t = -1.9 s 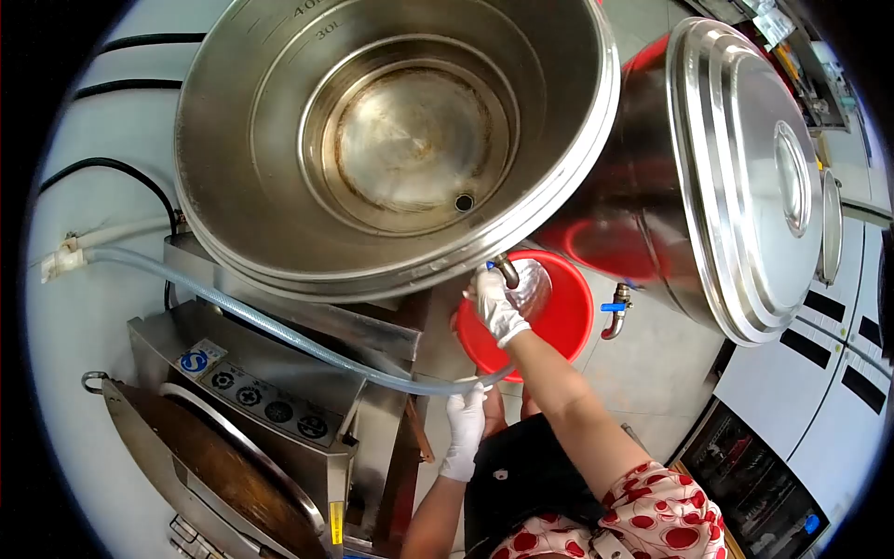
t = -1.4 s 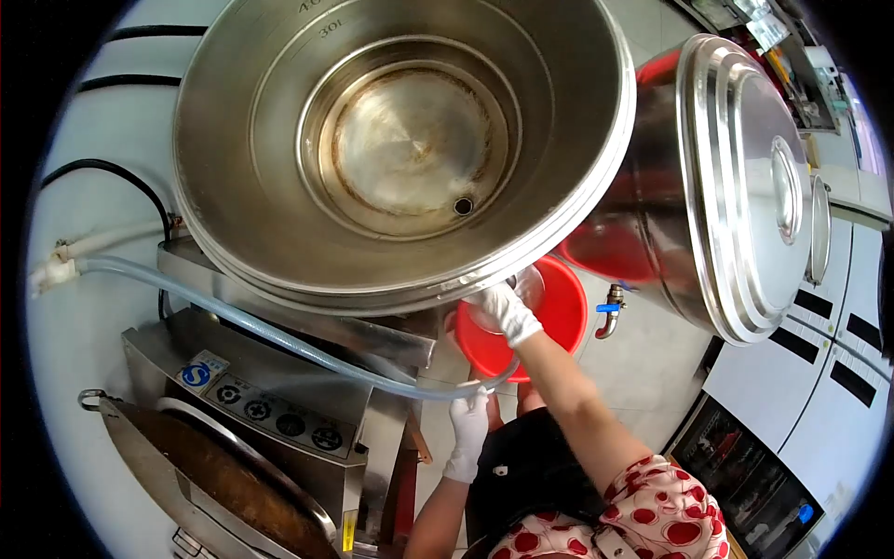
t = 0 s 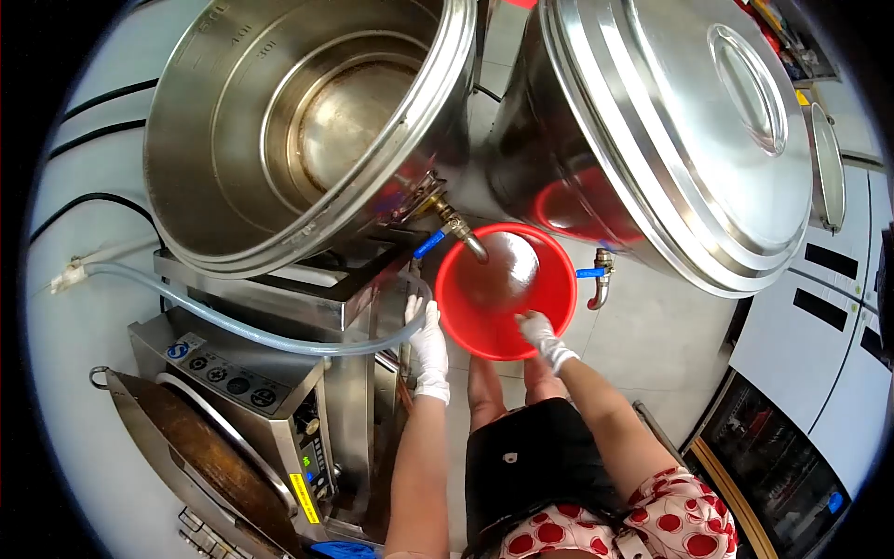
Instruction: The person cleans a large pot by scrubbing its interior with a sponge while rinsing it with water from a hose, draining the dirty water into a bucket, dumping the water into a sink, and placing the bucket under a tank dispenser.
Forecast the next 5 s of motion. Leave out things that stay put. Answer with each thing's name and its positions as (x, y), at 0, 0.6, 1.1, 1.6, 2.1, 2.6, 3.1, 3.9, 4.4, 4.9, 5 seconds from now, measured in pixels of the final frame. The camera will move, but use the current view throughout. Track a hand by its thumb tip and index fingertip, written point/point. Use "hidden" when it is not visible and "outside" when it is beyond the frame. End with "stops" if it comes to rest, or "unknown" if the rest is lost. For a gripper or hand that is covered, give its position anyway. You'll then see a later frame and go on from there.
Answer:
red plastic bucket: (506, 291) (507, 290) (506, 298) (505, 323) (504, 353) (495, 386) (486, 447) outside outside outside outside
left hand: (432, 306)/(416, 298) (451, 324)/(436, 313) (443, 321)/(434, 305) (442, 345)/(431, 326) (443, 382)/(429, 367) (474, 436)/(455, 428) (514, 478)/(505, 473) outside outside outside outside
right hand: (515, 313)/(521, 314) (558, 310)/(562, 308) (559, 320)/(561, 314) (559, 350)/(560, 342) (569, 371)/(569, 363) (575, 358)/(571, 347) (509, 409)/(501, 404) outside outside outside outside

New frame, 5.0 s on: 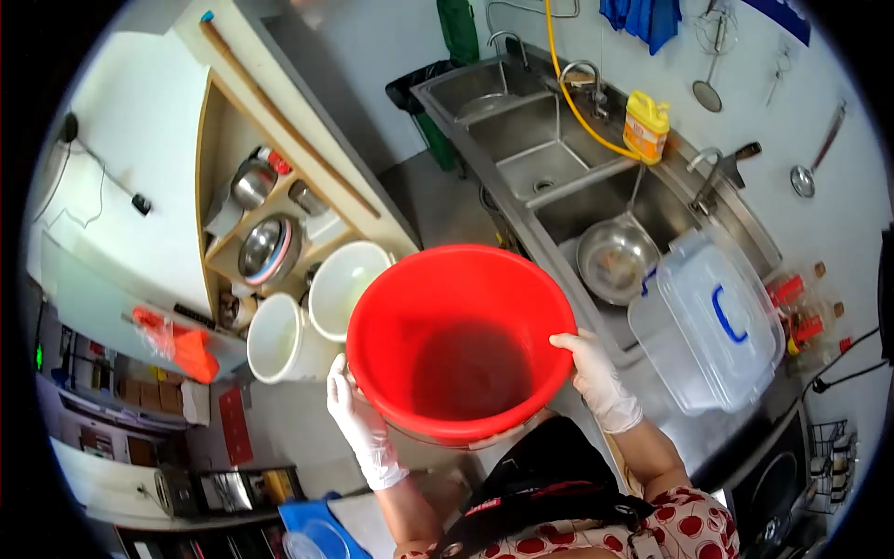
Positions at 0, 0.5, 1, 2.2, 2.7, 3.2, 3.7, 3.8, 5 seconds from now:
red plastic bucket: (461, 344) (414, 143) (410, 73) (433, 51) (436, 53) (438, 56) (440, 54) (441, 53) (452, 59)
left hand: (335, 371)/(344, 353) (331, 152)/(340, 152) (357, 54)/(365, 58) (421, 14)/(427, 22) (428, 16)/(434, 23) (436, 26)/(439, 26) (443, 22)/(444, 23) (445, 22)/(445, 23) (471, 31)/(473, 31)
right hand: (554, 337)/(548, 325) (476, 146)/(475, 146) (461, 87)/(455, 92) (459, 82)/(452, 84) (461, 84)/(454, 85) (467, 85)/(459, 84) (469, 85)/(464, 84) (471, 83)/(465, 81) (475, 94)/(472, 91)

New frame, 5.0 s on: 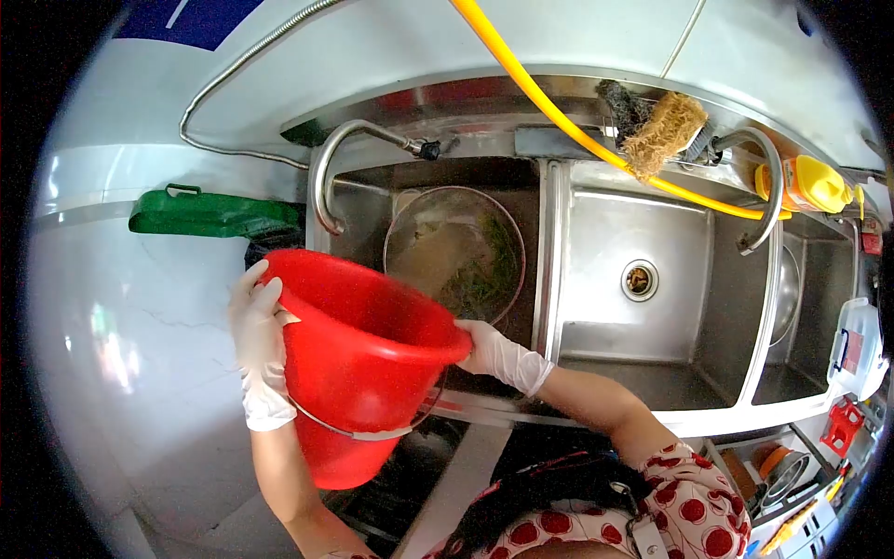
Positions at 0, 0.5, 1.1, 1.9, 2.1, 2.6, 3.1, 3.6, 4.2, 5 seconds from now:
red plastic bucket: (358, 366) (364, 351) (332, 332) (325, 293) (330, 283) (296, 330) (278, 327) (302, 352) (277, 338) (320, 291)
left hand: (274, 279)/(268, 261) (327, 251)/(319, 233) (240, 309)/(231, 277) (210, 367)/(201, 338) (214, 353)/(206, 323) (186, 373)/(178, 339) (225, 432)/(181, 394) (229, 410)/(190, 367) (293, 291)/(245, 237) (261, 331)/(217, 286)
right hand: (453, 321)/(439, 324) (461, 330)/(446, 336) (461, 262)/(477, 278) (431, 134)/(440, 142) (431, 135)/(442, 135) (428, 169)/(434, 146) (416, 330)/(406, 324) (437, 363)/(425, 353) (411, 367)/(394, 367) (447, 316)/(431, 306)

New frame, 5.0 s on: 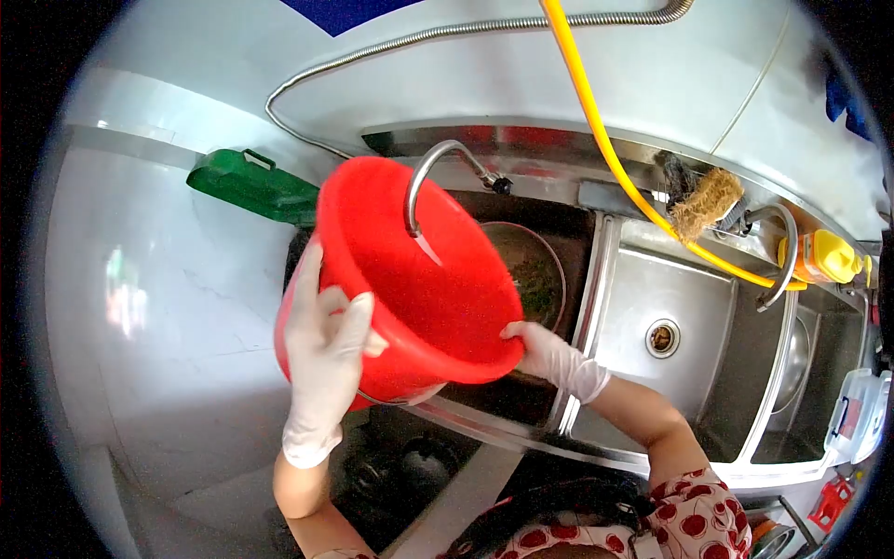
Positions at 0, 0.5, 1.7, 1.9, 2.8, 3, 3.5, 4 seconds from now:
red plastic bucket: (401, 284) (376, 319) (368, 321) (364, 323) (331, 356) (329, 374) (333, 415) (329, 420)
left hand: (362, 298)/(321, 248) (244, 243)/(262, 247) (259, 350)/(256, 342) (250, 341)/(248, 334) (215, 384)/(220, 375) (220, 403)/(222, 396) (224, 450)/(225, 439) (225, 451)/(226, 442)
right hand: (499, 334)/(483, 324) (493, 303)/(479, 292) (502, 179)/(509, 177) (516, 170)/(513, 181) (522, 184)/(507, 195) (513, 196)/(513, 208) (498, 176)/(510, 179) (499, 181)/(515, 175)

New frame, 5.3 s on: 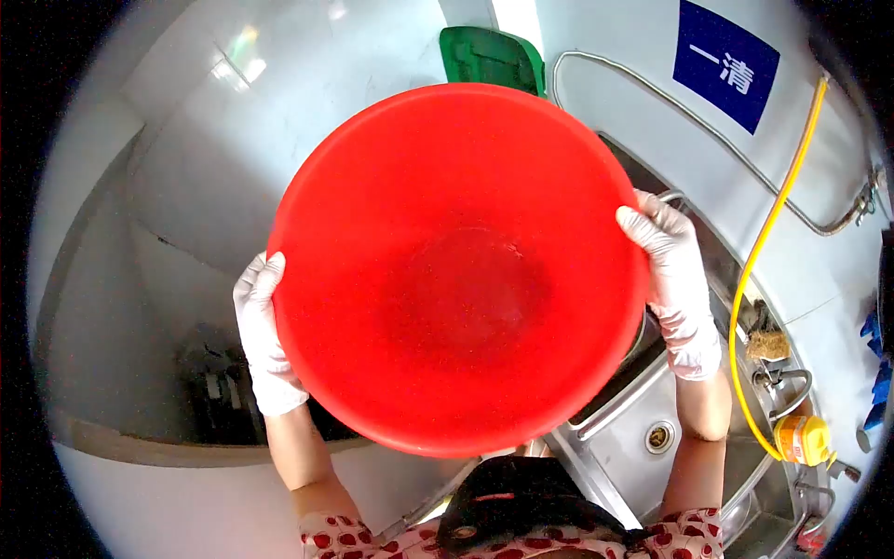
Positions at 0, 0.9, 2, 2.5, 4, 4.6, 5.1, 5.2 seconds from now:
red plastic bucket: (458, 270) (548, 306) (552, 295) (607, 344) (606, 417) (552, 339) (509, 284) (510, 279)
small metal drain strainer: (659, 437) (659, 437) (659, 437) (659, 437) (660, 438) (709, 380) (594, 305) (587, 290)
left hand: (287, 250)/(303, 246) (503, 185)/(508, 194) (654, 226)/(644, 228) (681, 241)/(670, 244) outside/(592, 557) (509, 406)/(463, 350) (433, 360)/(387, 289) (439, 344)/(393, 271)
right hand: (625, 207)/(613, 188) (605, 365)/(607, 346) (565, 372)/(550, 367) (607, 399)/(607, 378) (652, 449)/(651, 446) (711, 400)/(712, 394) (603, 310)/(604, 313) (597, 308)/(597, 315)

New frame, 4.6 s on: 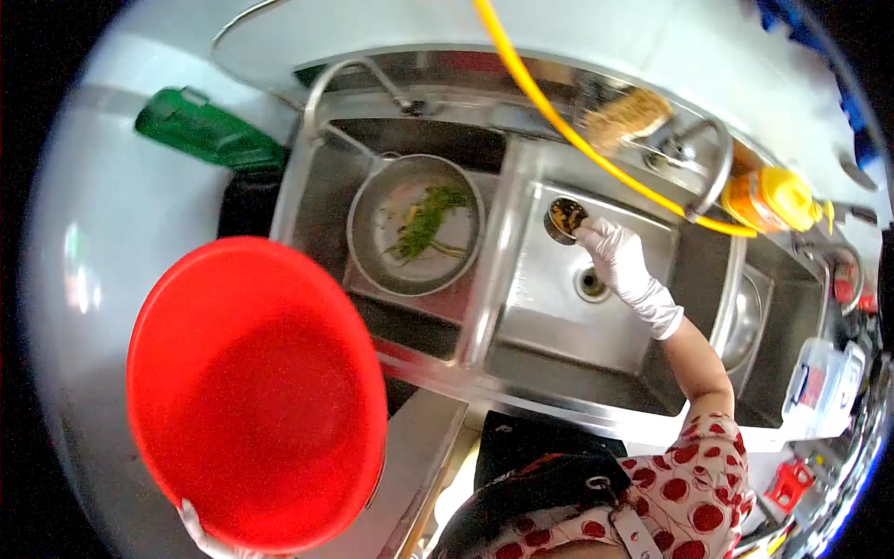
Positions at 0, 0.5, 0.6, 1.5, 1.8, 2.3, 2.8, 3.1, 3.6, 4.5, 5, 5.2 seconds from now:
red plastic bucket: (257, 394) (217, 367) (218, 359) (251, 353) (300, 370) (544, 558) hidden hidden hidden outside (780, 531) (786, 522)
small metal drain strainer: (564, 219) (400, 222) (381, 215) (570, 254) (595, 288) (595, 288) hidden hidden hidden hidden hidden hidden
left hand: (194, 523)/(187, 482) (179, 501)/(158, 466) (175, 491)/(151, 454) (143, 473)/(138, 442) (187, 552)/(156, 507) unknown
right hand: (582, 245)/(577, 237) (410, 221)/(413, 222) (402, 225)/(408, 230) (576, 266)/(575, 264) (596, 306)/(598, 295) (657, 341)/(633, 333) (761, 522)/(764, 483) (748, 556)/(758, 532) outside/(754, 549) outside (744, 555)/(743, 550) (754, 544)/(755, 540)

